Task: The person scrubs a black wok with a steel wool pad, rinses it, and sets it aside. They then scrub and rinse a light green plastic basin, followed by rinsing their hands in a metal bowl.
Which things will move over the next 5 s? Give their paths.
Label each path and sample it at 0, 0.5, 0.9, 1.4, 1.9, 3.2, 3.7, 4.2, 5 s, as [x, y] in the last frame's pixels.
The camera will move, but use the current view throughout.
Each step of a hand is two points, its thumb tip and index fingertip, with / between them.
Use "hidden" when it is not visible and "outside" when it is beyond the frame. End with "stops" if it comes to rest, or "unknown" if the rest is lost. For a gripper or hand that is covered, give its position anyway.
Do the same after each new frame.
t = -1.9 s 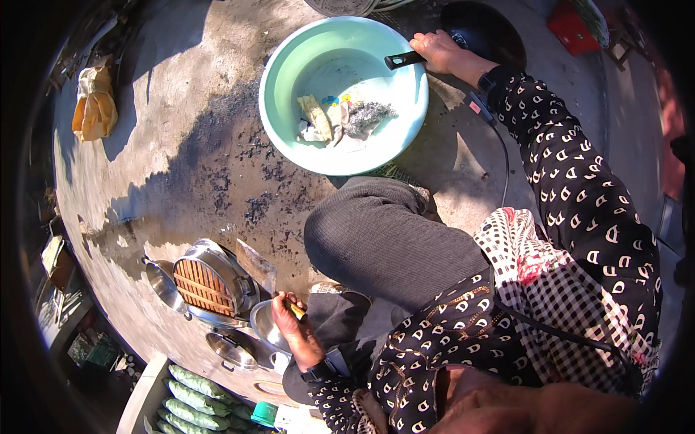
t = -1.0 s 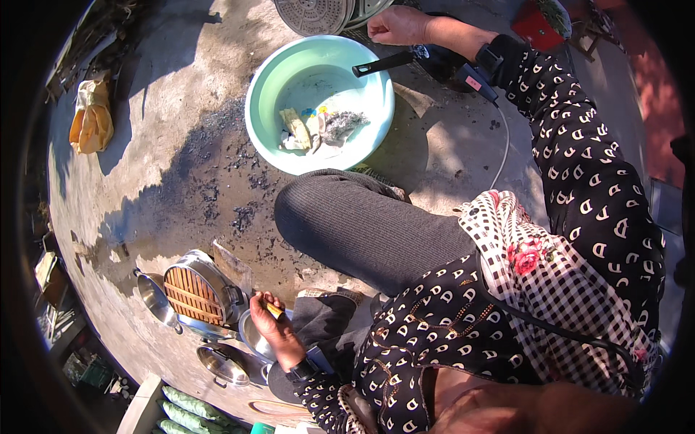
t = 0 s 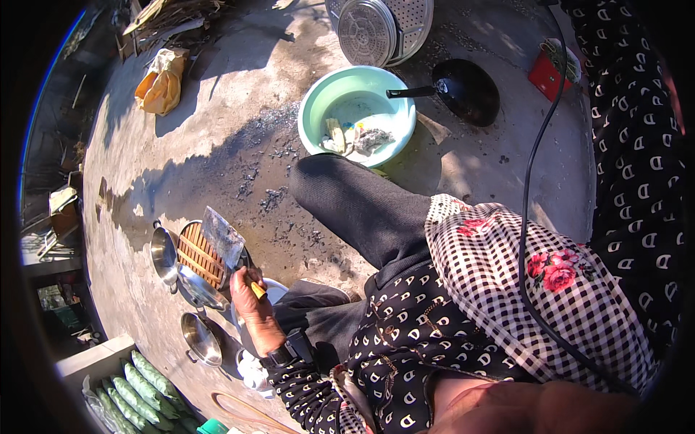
cleaver with wooden handle: [226, 241] [249, 219] [278, 204] [269, 194] [260, 186] [278, 189] [288, 170] [254, 200] [269, 217]
bunch of gray rag, steel wool and loofah: [356, 139] [356, 139] [346, 141] [332, 140] [324, 134] [339, 144] [263, 185] [285, 144] [355, 142]
left hand: [240, 267]/[246, 273] [259, 240]/[262, 246] [282, 223]/[284, 228] [273, 210]/[280, 218] [265, 207]/[279, 213] [296, 213]/[284, 214] [301, 213]/[293, 210] [272, 223]/[263, 226] [281, 244]/[273, 246]

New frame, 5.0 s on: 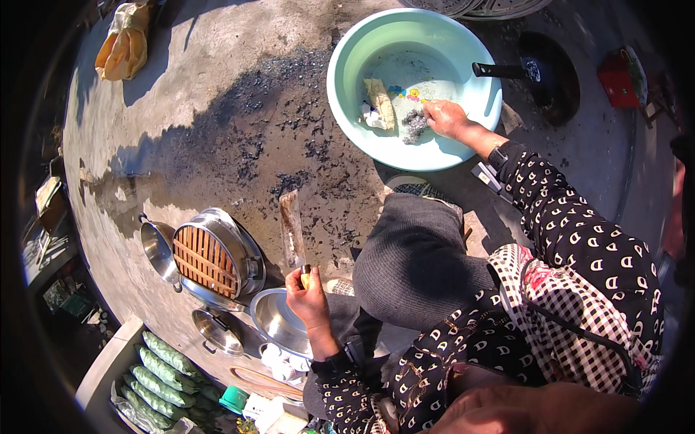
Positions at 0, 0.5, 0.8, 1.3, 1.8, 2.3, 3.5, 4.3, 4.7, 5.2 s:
cleaver with wooden handle: [292, 232] [301, 222] [296, 224] [300, 221] [294, 228] [294, 229] [286, 144] [291, 80] [236, 124] [206, 245]
bunch of gray rag, steel wool and loofah: [404, 119] [391, 106] [414, 108] [415, 121] [424, 109] [442, 106] [405, 98] [337, 100] [302, 147] [256, 260]
left hand: [314, 269]/[304, 272] [323, 263]/[313, 263] [318, 263]/[308, 263] [323, 256]/[314, 257] [316, 263]/[312, 265] [313, 265]/[309, 266] [334, 188]/[324, 184] [361, 125]/[339, 111] [304, 151]/[279, 137] [260, 261]/[248, 248]
right hand: [428, 118]/[426, 111] [394, 122]/[381, 116] [423, 100]/[417, 86] [439, 116]/[418, 100] [432, 108]/[425, 93] [441, 103]/[434, 95] [407, 95]/[392, 84] [341, 123]/[352, 123] [411, 113]/[412, 128] [469, 125]/[462, 124]

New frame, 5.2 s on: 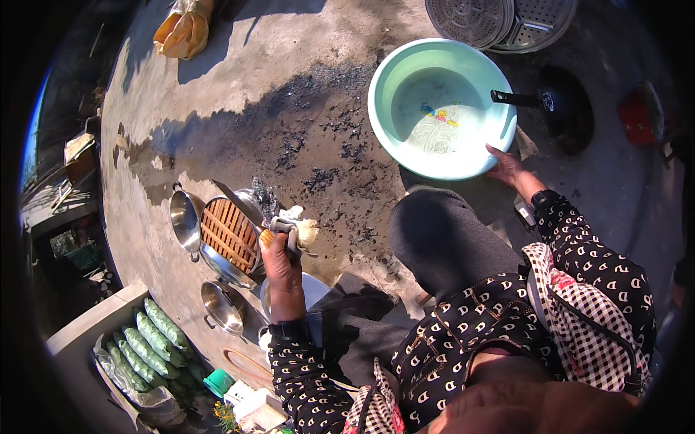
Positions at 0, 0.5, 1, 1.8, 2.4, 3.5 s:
light green plastic basin: [442, 109] [410, 106] [408, 106] [284, 50] [329, 56] [440, 92]
black wok: [565, 109] [565, 109] [565, 109] hidden hidden [552, 98]
cleaver with wooden handle: [241, 207] [230, 219] [227, 230] [215, 256] [214, 250] [310, 149]
bunch of gray rag, steel wool and loofah: [285, 221] [272, 230] [266, 238] [252, 261] [251, 258] [346, 169]
left hand: [285, 231]/[277, 218] [275, 246]/[266, 231] [269, 253]/[262, 239] [256, 273]/[248, 264] [251, 275]/[250, 265] [339, 173]/[337, 164]
right hand: [489, 147]/[485, 147] [462, 152]/[457, 146] [466, 143]/[461, 136] [294, 29]/[301, 17] [397, 32]/[399, 31] [503, 87]/[506, 85]

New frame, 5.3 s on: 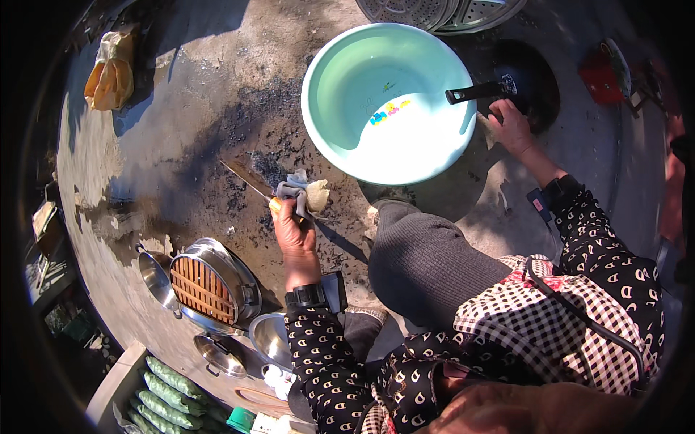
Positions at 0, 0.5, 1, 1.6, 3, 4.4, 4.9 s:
light green plastic basin: [389, 103] [389, 103] [389, 103] [372, 122] [267, 376] [191, 295] [190, 300]
black wok: [523, 86] [531, 89] [532, 112] [521, 156] stops
cleaver with wooden handle: [249, 181] [194, 273] [190, 304] [180, 334] [239, 433] [220, 418] [220, 418]
bunch of gray rag, steel wool and loofah: [295, 190] [233, 273] [233, 306] [225, 325] [241, 416] [223, 400] [224, 398]
left hand: [295, 196]/[286, 184] [233, 294]/[232, 278] [232, 327]/[229, 311] [231, 341]/[222, 331] [248, 422]/[239, 418] [231, 409]/[219, 400] [232, 407]/[220, 401]
right hand: [494, 123]/[492, 106] [478, 103]/[468, 92] [490, 168]/[482, 160] [439, 124]/[436, 118] [274, 330]/[251, 324] [249, 225]/[253, 217] [249, 233]/[250, 220]

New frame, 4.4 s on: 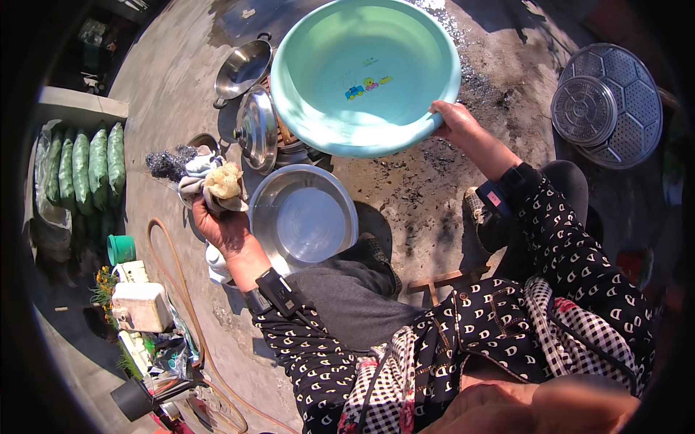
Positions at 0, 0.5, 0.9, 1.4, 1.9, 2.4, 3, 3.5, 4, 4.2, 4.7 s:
light green plastic basin: [365, 76] [356, 76] [340, 100] [229, 148] [182, 182] [244, 42] [574, 105] [554, 39] outside outside outside
cleaver with wooden handle: [172, 187] [174, 185] [166, 191] [179, 245] [188, 265] [194, 242] hidden hidden hidden hidden hidden
bunch of gray rag, steel wool and loofah: [203, 176] [208, 175] [207, 183] [205, 216] [210, 226] [218, 207] [221, 179] [256, 136] [263, 133] stops
left hand: [197, 193]/[197, 173] [202, 191]/[199, 173] [203, 195]/[200, 180] [196, 222]/[194, 212] [200, 230]/[197, 223] [206, 213]/[208, 202] [212, 178]/[216, 173] [248, 136]/[253, 128] [253, 134]/[259, 125] stops
right hand: [431, 108]/[427, 111] [428, 111]/[422, 110] [411, 120]/[406, 117] [317, 140]/[303, 104] [277, 151]/[255, 109] [444, 27]/[454, 6] [611, 163]/[620, 157] [629, 126]/[645, 114] unknown

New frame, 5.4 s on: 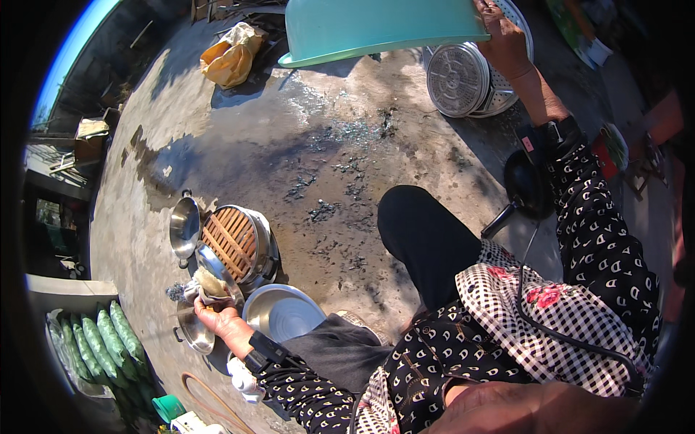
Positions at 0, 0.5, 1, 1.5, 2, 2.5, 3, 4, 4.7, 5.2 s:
light green plastic basin: [382, 24] [414, 87] [422, 106] [430, 114] [412, 120] [362, 148] [330, 190] [357, 183] [336, 201] [315, 227]
cleaver with wooden handle: [182, 308] [183, 310] [184, 305] [186, 303] [187, 276] [187, 243] [199, 219] [216, 244] [219, 221] [199, 194]
bunch of gray rag, steel wool and loofah: [202, 288] [204, 287] [204, 284] [206, 284] [215, 263] [235, 244] [261, 236] [254, 239] [275, 242] [275, 230]
left hand: [196, 293]/[198, 283] [197, 292]/[198, 283] [197, 289]/[200, 279] [198, 288]/[201, 279] [215, 271]/[214, 265] [236, 254]/[229, 245] [259, 244]/[239, 229] [258, 249]/[245, 244] [271, 246]/[256, 236] [276, 244]/[252, 224]
right hand: [479, 34]/[481, 5] [501, 73]/[491, 51] [511, 92]/[500, 72] [515, 102]/[509, 82] [501, 98]/[494, 78] [450, 93]/[435, 74] [427, 102]/[407, 94] [448, 95]/[436, 81] [405, 138]/[382, 131] [357, 184]/[336, 187]

